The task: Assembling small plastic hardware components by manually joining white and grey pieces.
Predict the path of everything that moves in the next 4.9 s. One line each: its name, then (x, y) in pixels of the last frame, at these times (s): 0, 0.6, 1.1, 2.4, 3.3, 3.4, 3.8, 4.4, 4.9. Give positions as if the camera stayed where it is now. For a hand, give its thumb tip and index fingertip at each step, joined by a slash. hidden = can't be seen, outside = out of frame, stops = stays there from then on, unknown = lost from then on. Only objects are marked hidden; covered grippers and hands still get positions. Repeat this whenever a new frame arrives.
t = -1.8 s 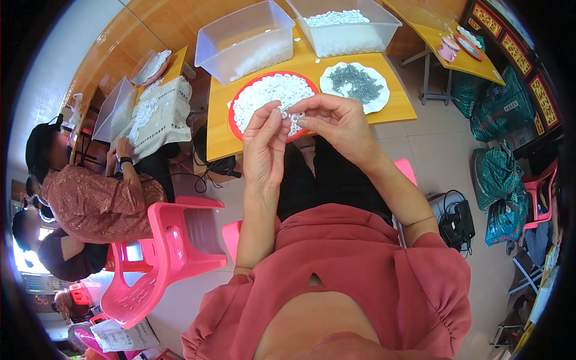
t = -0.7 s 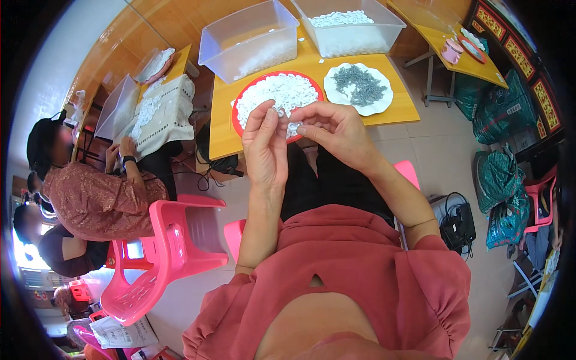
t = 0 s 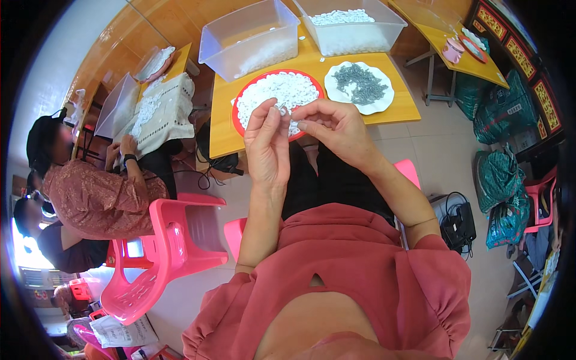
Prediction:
small white plastic clip half: (282, 110) (280, 110) (284, 111) (296, 111) (304, 113) stops
small white plastic clip half: (294, 126) (292, 127) (297, 124) (308, 110) stops
left hand: (272, 112)/(271, 101) (270, 112)/(269, 100) (275, 112)/(274, 100) (285, 114)/(287, 103) (296, 113)/(298, 103) stops
right hand: (304, 124)/(298, 118) (302, 125)/(296, 119) (303, 124)/(300, 117) (316, 108)/(305, 100) stops

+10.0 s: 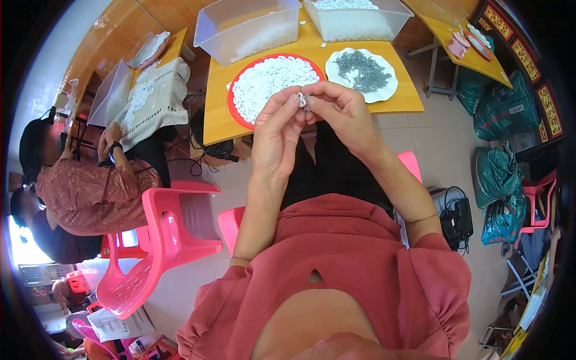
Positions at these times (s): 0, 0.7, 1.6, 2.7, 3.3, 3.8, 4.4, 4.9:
small white plastic clip half: (301, 102) (301, 101) (266, 132) (267, 136) (270, 133) (272, 133) (273, 135) (277, 137)
small white plastic clip half: (303, 99) (302, 98) (278, 125) (276, 127) (273, 130) (275, 130) (275, 133) (281, 134)
left hand: (292, 99)/(296, 90) (290, 97)/(295, 89) (263, 137)/(263, 126) (266, 140)/(264, 129) (269, 140)/(265, 127) (271, 140)/(269, 128) (270, 139)/(267, 130) (275, 142)/(273, 134)

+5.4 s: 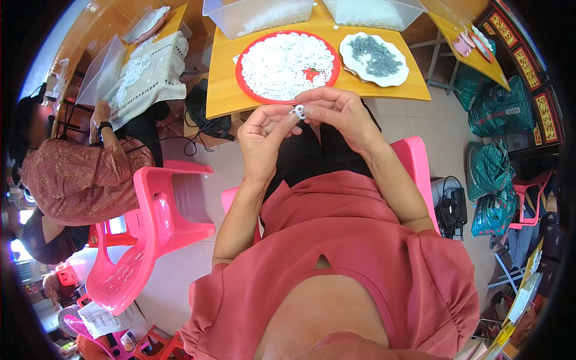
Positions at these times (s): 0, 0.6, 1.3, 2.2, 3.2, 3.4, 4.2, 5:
right hand: (309, 108)/(300, 101) (308, 106)/(303, 99) (305, 113)/(298, 102) (307, 111)/(302, 101) (305, 112)/(301, 103) (306, 113)/(302, 104) (303, 115)/(301, 103) (349, 76)/(346, 71)

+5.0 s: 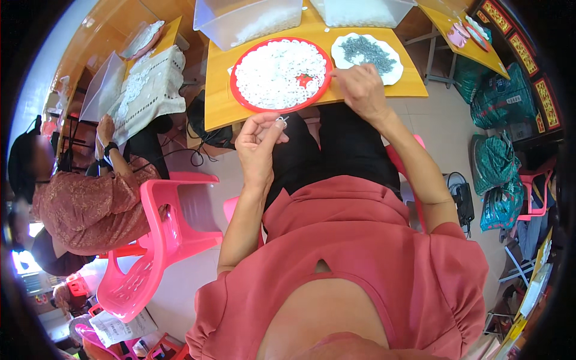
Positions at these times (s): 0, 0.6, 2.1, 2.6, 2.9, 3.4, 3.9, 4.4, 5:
small white plastic clip half: (282, 121) (283, 119) (285, 118) (292, 126) (292, 127) (290, 123) (300, 119) (305, 113) (311, 111)
small white plastic clip half: hidden (296, 107) (289, 116) (296, 122) (294, 124) (291, 122) (301, 119) (305, 112) (311, 110)
left hand: (281, 123)/(277, 115) (282, 123)/(276, 113) (285, 125)/(276, 114) (297, 131)/(300, 113) (298, 134)/(300, 116) (292, 130)/(293, 113) (297, 125)/(303, 117) (301, 121)/(306, 109) (309, 121)/(309, 110)
right hand: (342, 80)/(338, 75) (306, 105)/(302, 96) (299, 117)/(295, 108) (305, 120)/(312, 114) (304, 124)/(312, 117) (298, 122)/(295, 134) (302, 119)/(290, 122) (307, 120)/(302, 114) (310, 121)/(310, 114)

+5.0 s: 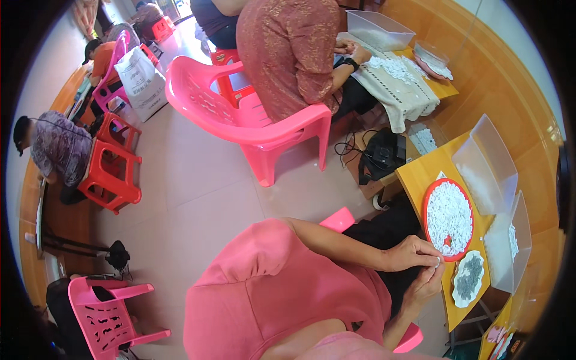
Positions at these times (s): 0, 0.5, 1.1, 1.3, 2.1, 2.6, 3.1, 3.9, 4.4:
small white plastic clip half: (439, 261) (427, 259) (422, 257) (426, 255) (425, 247) (427, 248) (504, 245) hidden hidden
small white plastic clip half: (440, 261) (427, 260) (422, 258) (427, 257) (425, 249) (427, 248) (504, 246) hidden hidden
left hand: (434, 263)/(439, 259) (425, 256)/(430, 256) (421, 254)/(427, 255) (423, 252)/(430, 253) (422, 248)/(428, 248) (426, 244)/(431, 246) (419, 231)/(420, 241) (403, 265)/(402, 266) (378, 275)/(382, 270)
right hand: (433, 263)/(433, 259) (418, 259)/(428, 253) (416, 259)/(423, 260) (424, 259)/(421, 260) (430, 259)/(413, 258) (433, 255)/(416, 255) (496, 259)/(491, 247) (390, 269)/(391, 273) (377, 273)/(380, 275)

